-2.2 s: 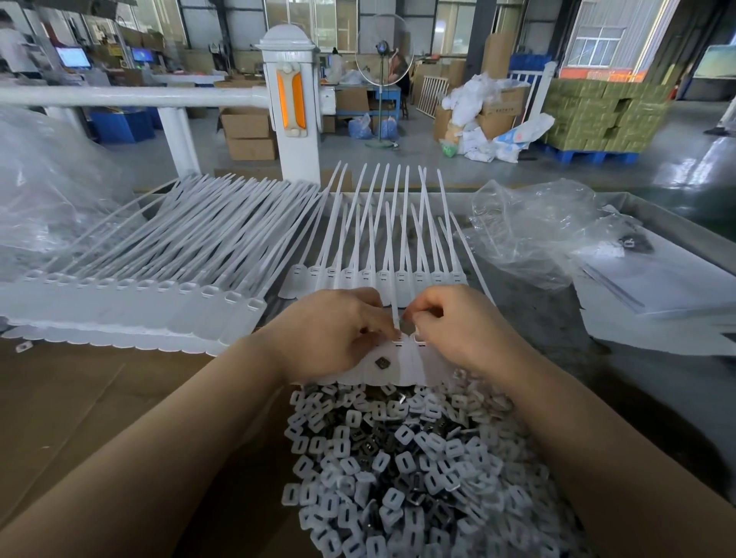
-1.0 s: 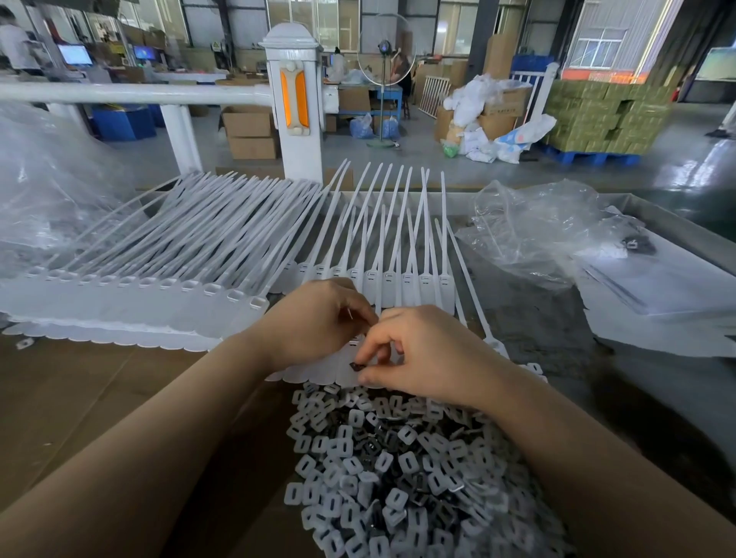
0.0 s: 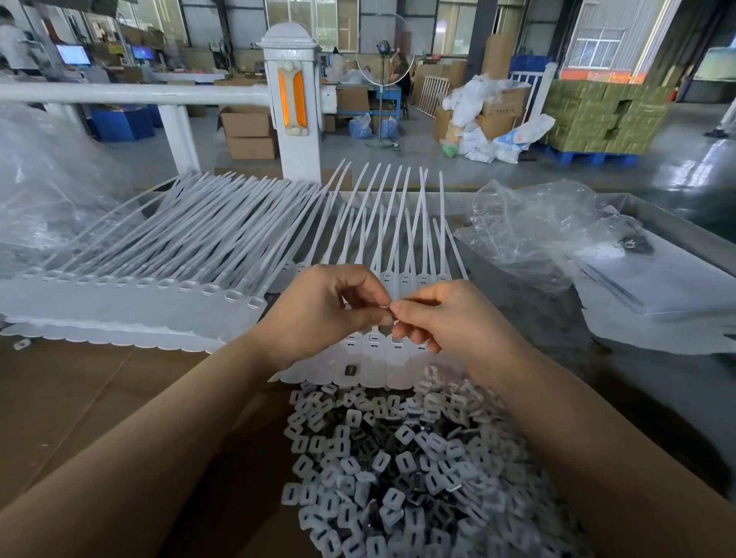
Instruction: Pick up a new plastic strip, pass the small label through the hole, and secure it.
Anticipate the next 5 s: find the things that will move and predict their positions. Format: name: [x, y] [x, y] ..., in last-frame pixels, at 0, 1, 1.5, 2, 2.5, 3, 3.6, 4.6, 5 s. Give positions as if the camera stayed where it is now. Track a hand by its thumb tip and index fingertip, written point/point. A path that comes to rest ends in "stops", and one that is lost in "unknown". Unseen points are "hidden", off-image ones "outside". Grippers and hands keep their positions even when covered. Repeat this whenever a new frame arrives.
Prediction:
small dark metal clip: [388, 308] [388, 312] [396, 336] stops
left hand: [390, 320]/[388, 308] [380, 313]/[385, 321] [381, 333]/[393, 330] [394, 338]/[403, 334] [389, 338]/[400, 334] [392, 336]/[409, 335] [426, 364]/[437, 361] [387, 318]/[388, 306] [381, 336]/[389, 331]
right hand: [392, 306]/[386, 315] [394, 317]/[390, 322] [402, 329]/[401, 338] [401, 334]/[402, 338] [400, 336]/[398, 338] [407, 328]/[403, 327] [408, 311]/[406, 315] [398, 316]/[398, 327] [398, 320]/[399, 330]

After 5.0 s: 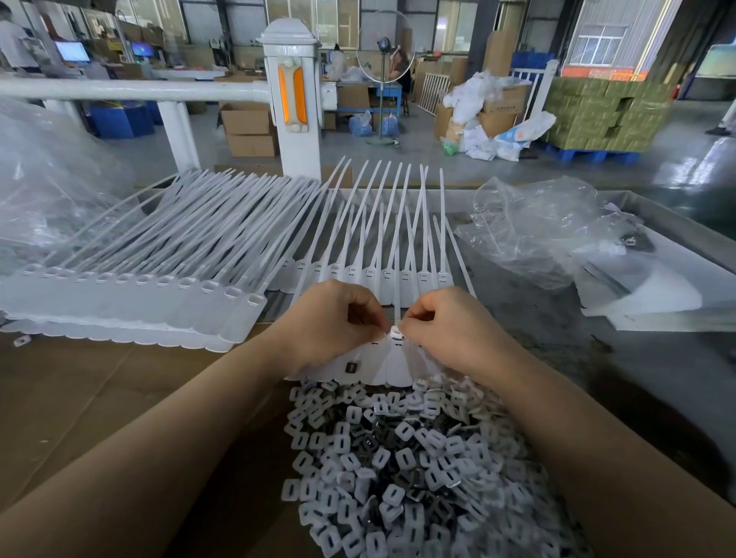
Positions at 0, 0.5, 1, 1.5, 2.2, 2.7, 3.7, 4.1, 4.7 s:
row of joined white plastic seal strips: [379, 344] [381, 346] [384, 346] [385, 347] [375, 344] [365, 346] [370, 352] stops
small dark metal clip: hidden hidden hidden hidden hidden [372, 408] [389, 343] [392, 323] [395, 318]
left hand: [382, 333]/[390, 328] [381, 332]/[398, 328] [387, 334]/[407, 332] [380, 331]/[408, 336] [369, 330]/[401, 337] [364, 330]/[391, 336] [379, 350]/[385, 344] [390, 329]/[392, 329] [394, 328]/[394, 326]
right hand: [399, 317]/[400, 327] [401, 325]/[403, 332] [406, 310]/[403, 314] [406, 315]/[399, 318] [359, 456]/[338, 424] [363, 408]/[363, 395] [384, 343]/[388, 343] [385, 317]/[392, 321] [394, 313]/[396, 320]

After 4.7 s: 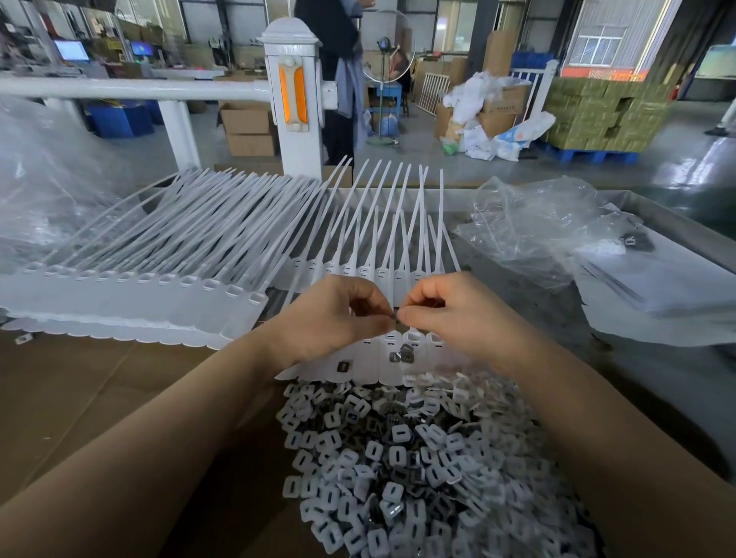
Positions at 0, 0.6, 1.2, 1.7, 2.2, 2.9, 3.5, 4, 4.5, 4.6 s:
row of joined white plastic seal strips: [373, 345] [362, 350] [361, 352] [359, 348] stops
small dark metal clip: [396, 315] [396, 333] [395, 336] hidden hidden [395, 336] stops
small dark metal clip: [394, 357] [394, 357] [394, 357] [394, 357] [375, 355] [389, 320] [386, 318] stops
left hand: [394, 326]/[394, 323] [389, 338]/[388, 322] [388, 337]/[387, 320] [380, 334]/[385, 320] [375, 334]/[384, 321] [391, 333]/[394, 326] [389, 326]/[389, 328] [392, 316]/[390, 323] [388, 324]/[382, 327] [388, 324]/[381, 328]
right hand: [394, 311]/[396, 318] [396, 324]/[400, 335] [394, 331]/[400, 330] [385, 333]/[380, 330] [374, 361]/[378, 356] [388, 317]/[387, 322] [387, 313]/[380, 320] [384, 324]/[389, 314] stops

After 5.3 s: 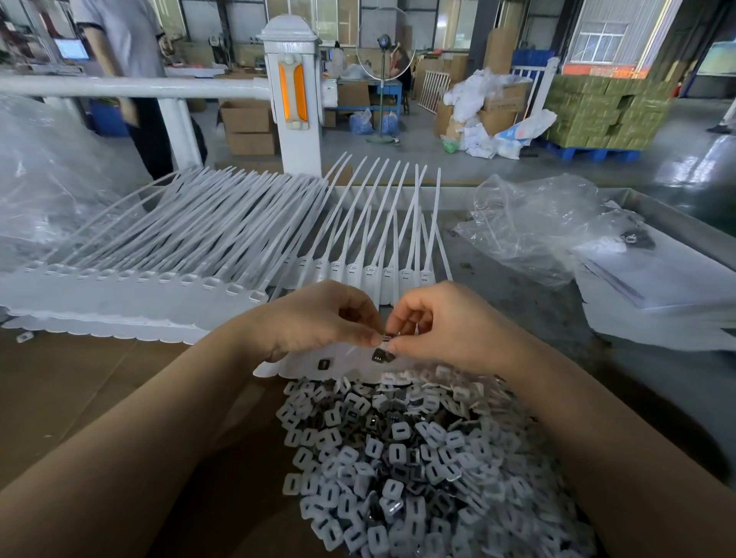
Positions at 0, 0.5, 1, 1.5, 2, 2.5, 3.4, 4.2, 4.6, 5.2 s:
row of joined white plastic seal strips: [357, 347] [357, 347] [357, 347] [375, 342] [376, 344] [377, 343] [378, 340] stops
small dark metal clip: [385, 338] [387, 328] [389, 319] hidden hidden hidden hidden hidden hidden hidden
small white plastic cap: hidden hidden hidden hidden hidden hidden hidden [426, 329] [410, 298] [410, 290]
left hand: [381, 342]/[383, 337] [387, 322]/[385, 328] [392, 330]/[385, 334] [419, 330]/[416, 327] [427, 340]/[417, 333] [430, 340]/[423, 332] [422, 334]/[429, 325] [428, 322]/[426, 327] [408, 294]/[408, 301] [411, 286]/[410, 290]
right hand: [383, 350]/[385, 336] [383, 343]/[385, 326] [384, 339]/[385, 315] [439, 290]/[429, 290] [423, 300]/[422, 304] [424, 295]/[425, 302] [428, 293]/[427, 299] [429, 286]/[424, 295] [412, 302]/[410, 286] [407, 297]/[411, 295]

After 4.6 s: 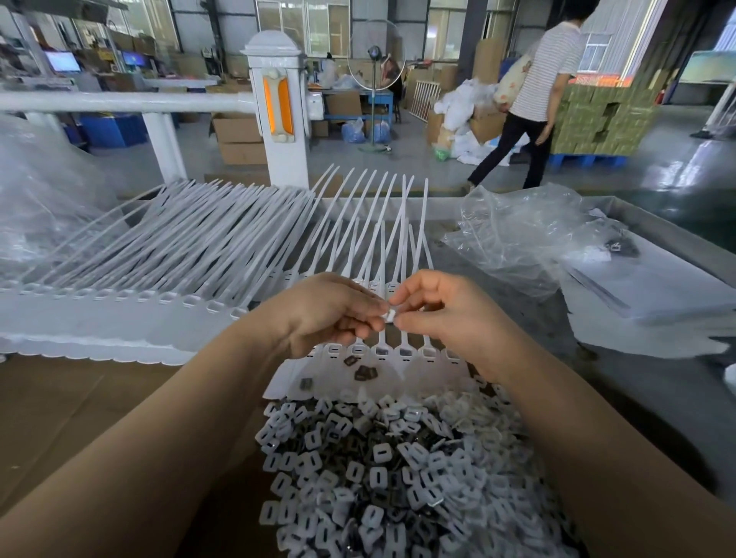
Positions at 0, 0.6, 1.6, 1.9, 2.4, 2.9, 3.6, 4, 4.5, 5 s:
small white plastic cap: [390, 314] [390, 307] [392, 309] [382, 315] [382, 347] [380, 349] stops
small white plastic cap: hidden hidden hidden hidden hidden hidden hidden hidden [440, 419] [400, 328]
left hand: [388, 311]/[388, 317] [390, 302]/[390, 306] [390, 302]/[386, 313] [378, 310]/[372, 326] [383, 337]/[381, 345] [380, 338]/[381, 346] [383, 348]/[378, 342] [384, 346]/[379, 342] [432, 414]/[446, 402] [399, 328]/[400, 327]
right hand: [392, 318]/[390, 302] [386, 313]/[390, 312] [400, 298]/[395, 305] [399, 307]/[394, 314] [396, 311]/[392, 316] [395, 311]/[393, 311] [393, 311]/[391, 312] [395, 309]/[393, 312] [402, 303]/[399, 310] [409, 306]/[400, 311]

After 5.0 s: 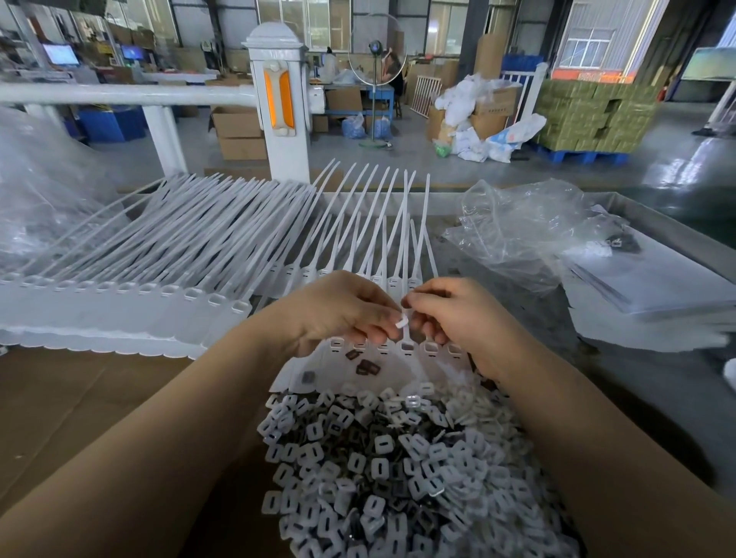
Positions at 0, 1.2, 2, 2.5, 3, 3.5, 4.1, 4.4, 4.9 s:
small white plastic cap: [401, 321] [405, 342] [401, 317] [403, 312] [405, 346] stops
small dark metal clip: hidden hidden [359, 371] [359, 371] [359, 371] [359, 371] [359, 371] [370, 350] [387, 318]
left hand: [400, 321]/[401, 319] [402, 333]/[401, 334] [398, 313]/[398, 317] [393, 316]/[397, 316] [408, 333]/[408, 340] [412, 347]/[405, 339] [386, 354]/[389, 344] [375, 378]/[383, 366] [380, 324]/[384, 325]

